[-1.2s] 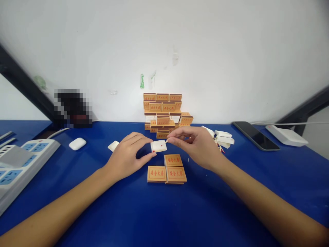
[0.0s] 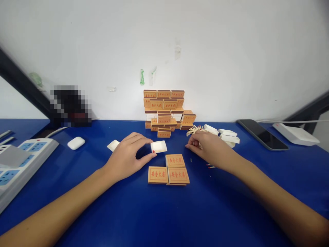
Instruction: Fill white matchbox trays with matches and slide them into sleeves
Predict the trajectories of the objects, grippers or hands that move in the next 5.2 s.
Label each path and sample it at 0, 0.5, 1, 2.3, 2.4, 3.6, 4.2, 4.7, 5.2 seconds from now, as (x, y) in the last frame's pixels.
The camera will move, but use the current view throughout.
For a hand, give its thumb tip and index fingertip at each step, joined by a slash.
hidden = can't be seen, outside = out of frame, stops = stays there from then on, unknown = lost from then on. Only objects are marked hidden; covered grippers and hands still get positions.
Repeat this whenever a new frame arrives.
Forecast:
red-tipped match: (191, 145) (165, 137) (162, 147) hidden hidden hidden hidden hidden hidden
small bunch of red-tipped matches: hidden hidden hidden (200, 146) (199, 147) (181, 146) stops
right hand: (188, 145)/(192, 148) (168, 136)/(162, 136) (164, 142)/(165, 144) (199, 147)/(205, 148) (195, 148)/(203, 150) (186, 144)/(187, 147) (192, 143)/(192, 146) (192, 145)/(194, 149) (189, 147)/(190, 150)

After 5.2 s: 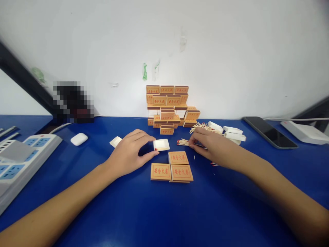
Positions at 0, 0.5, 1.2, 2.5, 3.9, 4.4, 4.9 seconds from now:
right hand: (192, 144)/(193, 147) (190, 144)/(191, 146) (193, 144)/(197, 149) (190, 141)/(184, 143) (188, 148)/(188, 150) (182, 145)/(183, 148) (187, 145)/(190, 150)

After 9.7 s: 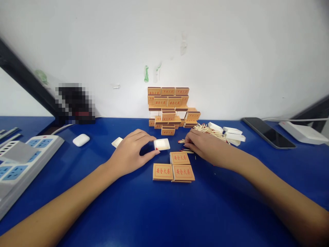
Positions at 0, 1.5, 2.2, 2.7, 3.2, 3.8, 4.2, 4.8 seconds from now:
right hand: (186, 143)/(189, 147) (187, 143)/(191, 146) (190, 144)/(190, 148) (187, 140)/(188, 140) (189, 137)/(189, 139) (189, 141)/(192, 145) (188, 137)/(188, 139) (189, 134)/(189, 135)

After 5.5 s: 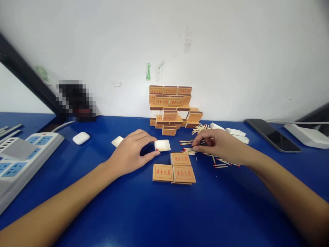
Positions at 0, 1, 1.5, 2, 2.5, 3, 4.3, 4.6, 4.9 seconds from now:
small bunch of red-tipped matches: (188, 147) (187, 147) (188, 147) (189, 147) (187, 147) (187, 147) (186, 145) (187, 144) (169, 143)
right hand: (191, 147)/(194, 150) (184, 140)/(186, 145) (195, 135)/(186, 132) (192, 141)/(193, 141) (193, 150)/(191, 145) (186, 148)/(190, 148) (185, 145)/(192, 149) (186, 143)/(195, 149) (171, 142)/(176, 149)

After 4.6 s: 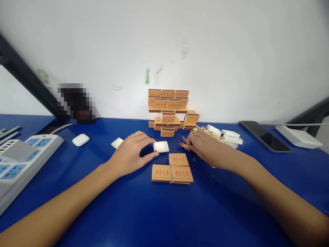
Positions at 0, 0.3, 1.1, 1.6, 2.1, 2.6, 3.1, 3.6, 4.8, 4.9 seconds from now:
small bunch of red-tipped matches: (185, 145) (167, 145) (160, 145) (164, 148) (163, 148) (163, 148) (165, 150) (165, 152) (162, 148) (162, 148)
right hand: (183, 145)/(192, 150) (169, 143)/(174, 150) (168, 137)/(171, 141) (171, 144)/(173, 146) (172, 147)/(174, 151) (172, 148)/(173, 151) (171, 151)/(167, 150) (170, 151)/(166, 152) (186, 141)/(191, 145) (186, 141)/(191, 144)

